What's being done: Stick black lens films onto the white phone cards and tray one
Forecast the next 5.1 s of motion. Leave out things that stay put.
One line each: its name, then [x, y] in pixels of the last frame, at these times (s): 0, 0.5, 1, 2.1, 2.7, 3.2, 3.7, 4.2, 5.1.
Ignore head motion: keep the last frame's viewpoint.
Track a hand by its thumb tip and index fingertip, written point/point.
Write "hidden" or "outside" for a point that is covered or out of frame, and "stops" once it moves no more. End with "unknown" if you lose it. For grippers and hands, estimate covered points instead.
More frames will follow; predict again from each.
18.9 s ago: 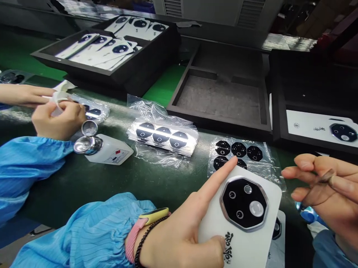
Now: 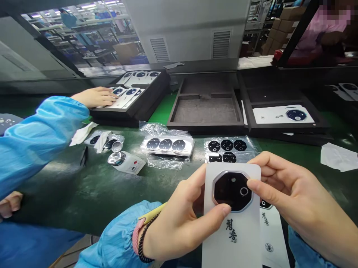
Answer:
white phone back card: [232, 225] [232, 222] [230, 217] [231, 223] [197, 204] [187, 194] [188, 198] stops
black octagonal lens film: [233, 191] [231, 187] [233, 187] [235, 193] [200, 181] [190, 175] stops
black octagonal lens film: [229, 157] [229, 157] [229, 157] [229, 157] [229, 157] [238, 157] [240, 160] [242, 163] hidden
left hand: [231, 203]/[238, 183] [233, 196]/[238, 167] [222, 195]/[244, 171] [227, 196]/[241, 194] [205, 169]/[196, 180] [184, 161]/[179, 168] [192, 165]/[192, 164] [209, 182]/[215, 180] [246, 183]/[238, 188]
right hand: [239, 176]/[238, 178] [237, 192]/[225, 153] [240, 188]/[225, 155] [240, 179]/[248, 197] [245, 154]/[240, 152] [231, 164]/[229, 152] [233, 163]/[228, 151] [232, 163]/[228, 151] [261, 188]/[242, 175]

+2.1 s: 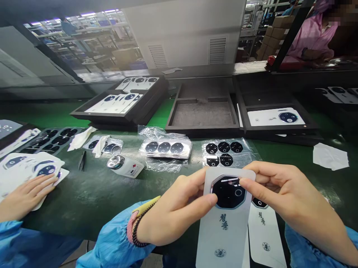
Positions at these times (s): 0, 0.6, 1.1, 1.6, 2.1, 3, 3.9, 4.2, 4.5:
white phone back card: [225, 220] [194, 205] [185, 195] [186, 199] stops
white phone back card: hidden [234, 226] [234, 226] [234, 226] [234, 226] [234, 226] [234, 226] [229, 240] [220, 248]
black octagonal lens film: [229, 191] [197, 182] [188, 177] stops
black octagonal lens film: [226, 159] [226, 159] [227, 159] [227, 160] [228, 161] [247, 181] [257, 178] [263, 172] [264, 175]
left hand: [219, 192]/[233, 191] [202, 170]/[193, 181] [182, 163]/[177, 171] [189, 167]/[190, 166] [205, 183]/[212, 180] [240, 182]/[232, 187] [239, 215]/[240, 198] outside outside
right hand: [231, 177]/[240, 194] [240, 155]/[236, 153] [228, 165]/[225, 154] [229, 164]/[224, 153] [228, 165]/[224, 153] [254, 187]/[235, 175] [260, 169]/[261, 176] [267, 164]/[270, 172] [266, 167]/[271, 176]

